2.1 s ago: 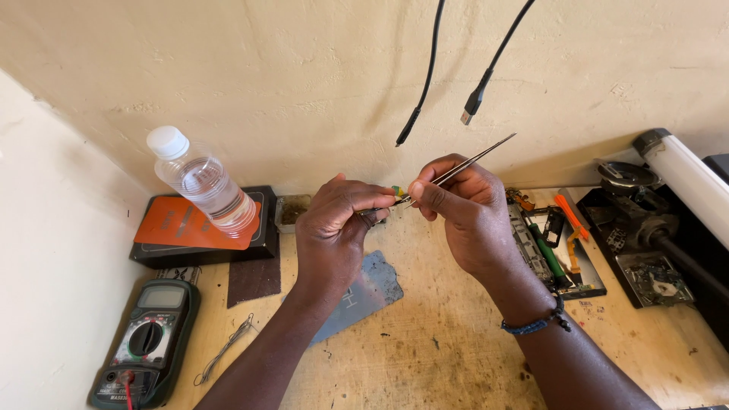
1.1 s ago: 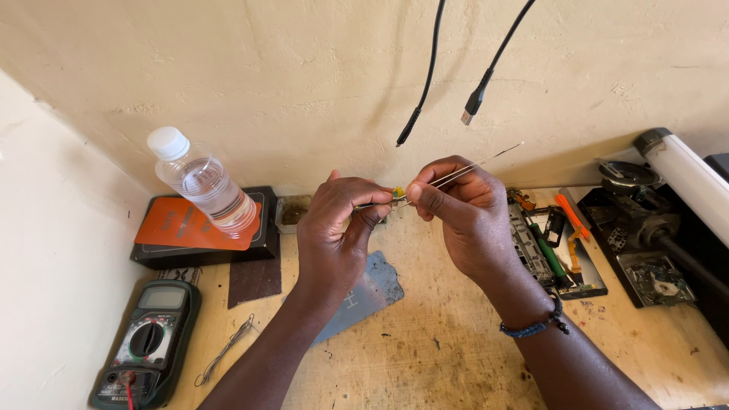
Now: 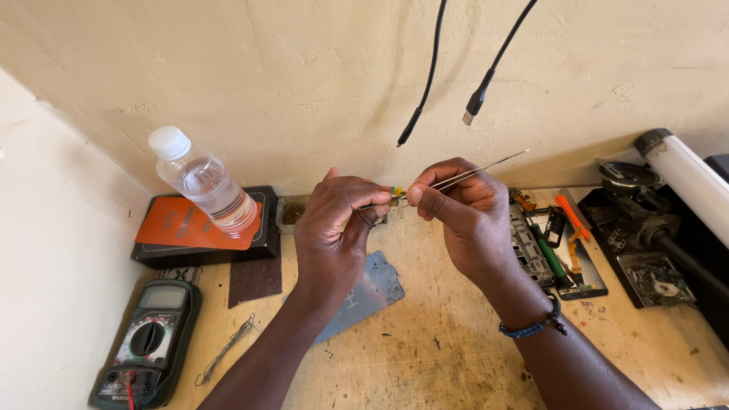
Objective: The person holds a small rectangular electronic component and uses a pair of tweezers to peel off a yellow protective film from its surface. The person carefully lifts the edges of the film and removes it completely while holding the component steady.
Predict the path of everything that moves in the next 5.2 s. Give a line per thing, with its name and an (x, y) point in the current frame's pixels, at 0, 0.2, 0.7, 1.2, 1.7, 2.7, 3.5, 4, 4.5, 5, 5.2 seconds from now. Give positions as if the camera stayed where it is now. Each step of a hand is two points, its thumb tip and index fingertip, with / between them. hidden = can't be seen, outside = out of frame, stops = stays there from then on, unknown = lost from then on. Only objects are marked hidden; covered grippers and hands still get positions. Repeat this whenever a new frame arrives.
metal tweezers: (461, 175) (461, 177) (476, 180) (421, 207) (418, 232) (423, 222) (405, 231) (405, 230) (414, 221) (404, 230) (402, 230)
yellow-edged phone battery: (374, 211) (375, 210) (374, 207) (378, 215) (378, 220) (376, 222) (379, 224) stops
left hand: (386, 199)/(391, 194) (386, 199)/(391, 194) (381, 196)/(379, 181) (378, 196)/(385, 185) (380, 196)/(391, 195) (372, 191)/(382, 192) (384, 196)/(389, 194) (388, 198)/(392, 201) stops
right hand: (410, 190)/(419, 188) (407, 191)/(418, 187) (428, 170)/(424, 183) (397, 193)/(398, 186) (398, 197)/(400, 201) (402, 188)/(402, 192) (401, 199)/(402, 203) (404, 202)/(403, 211) (401, 202)/(403, 201) (403, 202)/(404, 208) (407, 203)/(407, 210)

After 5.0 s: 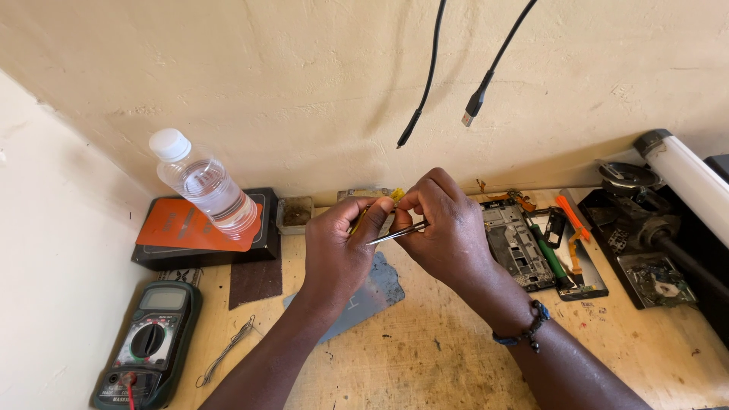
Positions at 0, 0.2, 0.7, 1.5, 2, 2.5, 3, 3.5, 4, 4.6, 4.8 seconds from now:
metal tweezers: (404, 231) (402, 231) (392, 236) (394, 250) (404, 241) (388, 258) (417, 191) (435, 190) (445, 186) (438, 191) (438, 189)
yellow-edged phone battery: (382, 227) (382, 227) (379, 233) (373, 238) (382, 240) (366, 246) (374, 228) (381, 230) (382, 220) (376, 227) (375, 226)
left hand: (387, 199)/(391, 200) (387, 198)/(392, 200) (378, 200)/(385, 207) (380, 191)/(387, 203) (395, 207)/(395, 213) (374, 211)/(376, 217) (369, 197)/(374, 193) (373, 199)/(382, 195) (386, 206)/(389, 195) (368, 200)/(379, 191) (367, 201)/(377, 190)
right hand: (403, 203)/(404, 209) (407, 204)/(407, 211) (409, 206)/(404, 220) (407, 210)/(397, 221) (411, 205)/(398, 213) (389, 227)/(386, 232) (391, 189)/(392, 214) (391, 204)/(394, 204) (400, 196)/(402, 196) (391, 201)/(393, 202) (391, 201)/(392, 200)

